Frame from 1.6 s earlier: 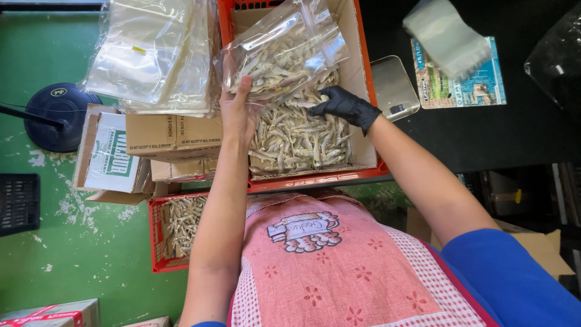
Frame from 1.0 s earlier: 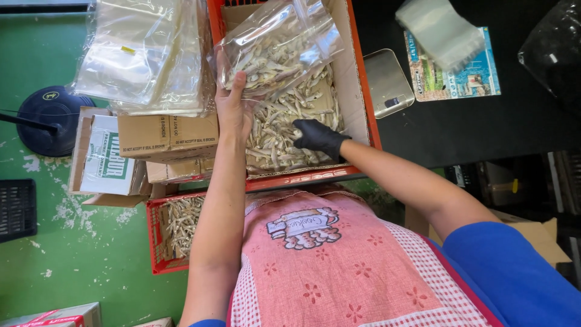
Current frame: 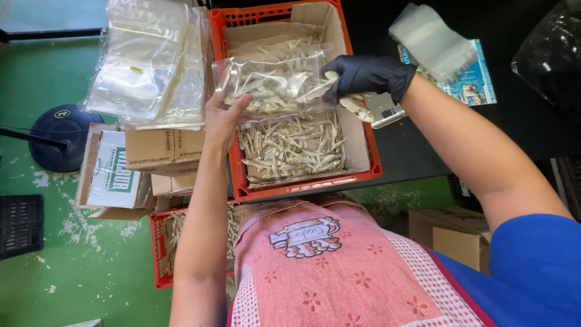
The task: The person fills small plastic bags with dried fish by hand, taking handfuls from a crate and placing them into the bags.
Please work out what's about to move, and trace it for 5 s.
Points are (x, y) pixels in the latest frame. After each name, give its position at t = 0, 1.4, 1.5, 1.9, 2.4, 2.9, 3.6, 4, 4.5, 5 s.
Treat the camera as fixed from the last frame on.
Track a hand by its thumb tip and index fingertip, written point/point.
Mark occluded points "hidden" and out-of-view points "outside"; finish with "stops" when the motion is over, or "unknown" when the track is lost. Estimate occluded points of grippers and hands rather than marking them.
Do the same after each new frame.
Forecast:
clear plastic bag of dried fish: (274, 84) (288, 78) (290, 79) (294, 78) (288, 76) (280, 79) (280, 64) (272, 62) (283, 60) (290, 65)
handful of dried fish: (334, 93) (324, 86) (322, 87) (328, 82) (314, 85) (304, 84) hidden hidden hidden hidden
left hand: (252, 97)/(236, 74) (260, 95)/(242, 70) (264, 94)/(245, 68) (270, 97)/(247, 65) (263, 100)/(241, 74) (258, 98)/(235, 76) (259, 88)/(232, 55) (252, 84)/(223, 54) (269, 80)/(238, 45) (278, 82)/(243, 42)
right hand: (327, 99)/(321, 71) (317, 79)/(306, 69) (317, 73)/(307, 66) (319, 76)/(313, 66) (318, 73)/(320, 71) (304, 95)/(300, 80) (308, 60)/(295, 53) (319, 45)/(315, 34) (305, 67)/(299, 54) (299, 52)/(295, 55)

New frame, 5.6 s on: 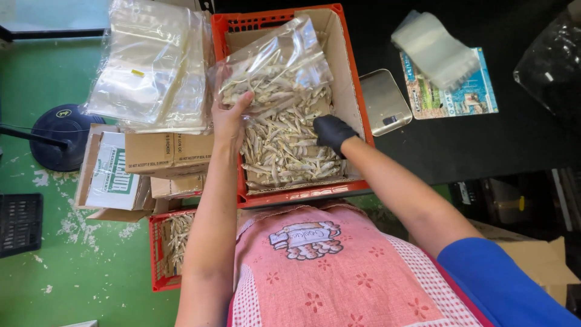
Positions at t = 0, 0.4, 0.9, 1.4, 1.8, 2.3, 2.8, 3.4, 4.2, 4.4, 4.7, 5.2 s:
clear plastic bag of dried fish: (274, 68) (280, 77) (273, 76) (275, 78) (268, 78) (279, 88) (289, 94) (285, 89) (292, 88) (291, 89) (290, 88) (273, 76)
handful of dried fish: hidden hidden (303, 117) (299, 138) (329, 99) (333, 91) (339, 102) (326, 92) (302, 91) hidden hidden hidden
left hand: (256, 94)/(218, 71) (261, 99)/(226, 75) (252, 101)/(216, 74) (252, 100)/(219, 76) (247, 100)/(210, 74) (261, 103)/(231, 70) (270, 110)/(244, 73) (266, 109)/(243, 78) (271, 107)/(247, 71) (276, 108)/(252, 72) (273, 106)/(250, 75) (258, 99)/(224, 76)
right hand: (317, 145)/(315, 135) (305, 149)/(303, 136) (300, 128)/(304, 123) (291, 149)/(299, 139) (321, 91)/(321, 88) (325, 98)/(347, 80) (345, 104)/(337, 103) (326, 90)/(311, 75) (317, 83)/(310, 76) (314, 81)/(303, 79) (306, 100)/(298, 88) (293, 119)/(300, 112)

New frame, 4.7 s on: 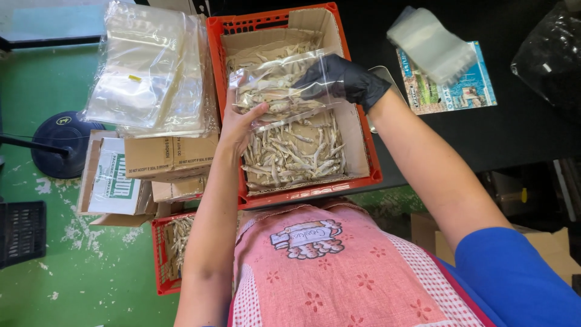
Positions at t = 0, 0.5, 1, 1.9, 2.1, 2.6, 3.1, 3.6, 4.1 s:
clear plastic bag of dried fish: (286, 88) (269, 76) (267, 81) (269, 84) (279, 90) (283, 90) (286, 93) (289, 97) (271, 82)
handful of dried fish: hidden hidden hidden (324, 66) (300, 82) (286, 84) hidden hidden hidden
left hand: (269, 106)/(246, 76) (254, 100)/(220, 78) (254, 105)/(222, 79) (251, 107)/(223, 77) (264, 110)/(239, 78) (269, 111)/(231, 89) (271, 113)/(247, 80) (270, 112)/(245, 80) (252, 106)/(228, 86)
right hand: (302, 99)/(294, 87) (291, 119)/(298, 111) (302, 129)/(305, 118) (339, 70)/(337, 62) (316, 83)/(313, 71) (301, 83)/(296, 72) (304, 91)/(296, 77) (311, 79)/(301, 75) (324, 86)/(321, 84)

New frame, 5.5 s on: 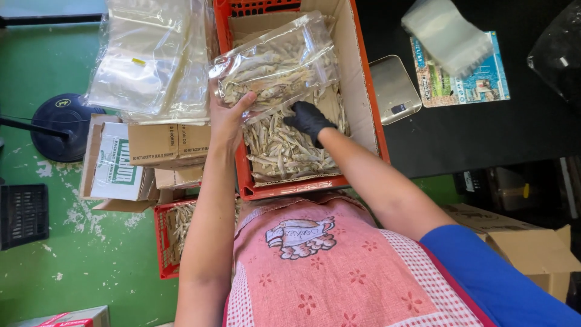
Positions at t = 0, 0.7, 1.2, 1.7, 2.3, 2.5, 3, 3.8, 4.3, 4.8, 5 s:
clear plastic bag of dried fish: (275, 66) (277, 64) (278, 72) (298, 83) (301, 81) (306, 79) (307, 82) (306, 81) (306, 76) (280, 67) (282, 70)
handful of dried fish: hidden hidden (361, 73) (349, 88) (329, 85) (331, 81) (323, 84) hidden hidden hidden hidden
left hand: (256, 97)/(225, 74) (256, 93)/(224, 70) (255, 95)/(231, 68) (279, 104)/(262, 64) (291, 88)/(264, 59) (286, 87)/(263, 61) (288, 86)/(264, 60) (284, 91)/(269, 62) (289, 90)/(269, 60) (262, 86)/(235, 62) (262, 90)/(238, 68)
right hand: (282, 120)/(291, 112) (281, 125)/(290, 121) (363, 82)/(353, 81) (359, 93)/(345, 87) (329, 87)/(325, 73) (337, 75)/(334, 66) (338, 74)/(333, 64) (345, 97)/(335, 73) (328, 83)/(325, 77) (273, 107)/(279, 82) (247, 129)/(258, 97)

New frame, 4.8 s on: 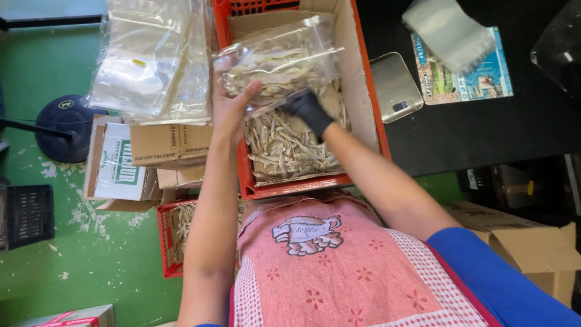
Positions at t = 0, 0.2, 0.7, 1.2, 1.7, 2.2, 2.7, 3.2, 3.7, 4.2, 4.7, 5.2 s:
clear plastic bag of dried fish: (279, 65) (280, 69) (274, 68) (251, 75) (271, 82) (276, 83) (288, 84) (297, 81) (304, 83) (303, 75) (312, 78) (355, 78)
handful of dried fish: hidden hidden hidden (314, 92) (325, 74) (313, 86) hidden hidden hidden hidden hidden hidden
left hand: (261, 85)/(234, 61) (261, 89)/(237, 67) (252, 86)/(222, 61) (234, 90)/(207, 65) (245, 93)/(225, 70) (262, 77)/(222, 57) (267, 88)/(238, 58) (274, 93)/(245, 57) (282, 93)/(257, 60) (280, 88)/(257, 60) (288, 87)/(266, 61) (332, 85)/(311, 61)
right hand: (273, 106)/(278, 81) (248, 128)/(258, 96) (264, 118)/(266, 106) (320, 94)/(328, 92) (329, 79)/(320, 66) (322, 84)/(323, 75) (330, 81)/(323, 68) (339, 71)/(334, 67) (341, 74)/(339, 67) (364, 75)/(360, 70) (365, 73)/(352, 67) (390, 88)/(385, 67)

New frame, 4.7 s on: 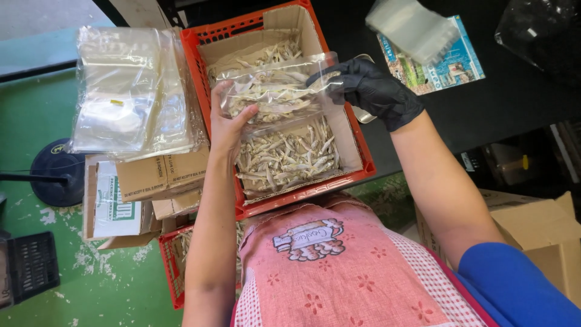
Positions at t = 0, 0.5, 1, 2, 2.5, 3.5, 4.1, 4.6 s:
clear plastic bag of dried fish: (280, 93) (322, 86) (391, 46) (376, 62) stops
handful of dried fish: hidden hidden hidden hidden (295, 123) (294, 130) (299, 114) (325, 109)
left hand: (257, 106)/(232, 84) (299, 97)/(275, 78) (357, 78)/(327, 59) (264, 133)/(257, 104) (263, 130)/(251, 106) (260, 128)/(250, 103) (261, 126)/(251, 103) (267, 126)/(259, 101)
right hand: (327, 81)/(315, 77) (353, 92)/(346, 73) (406, 31)/(407, 21) (289, 158)/(281, 150) (295, 135)/(288, 115) (291, 131)/(292, 122) (306, 124)/(298, 106) (327, 113)/(320, 102)

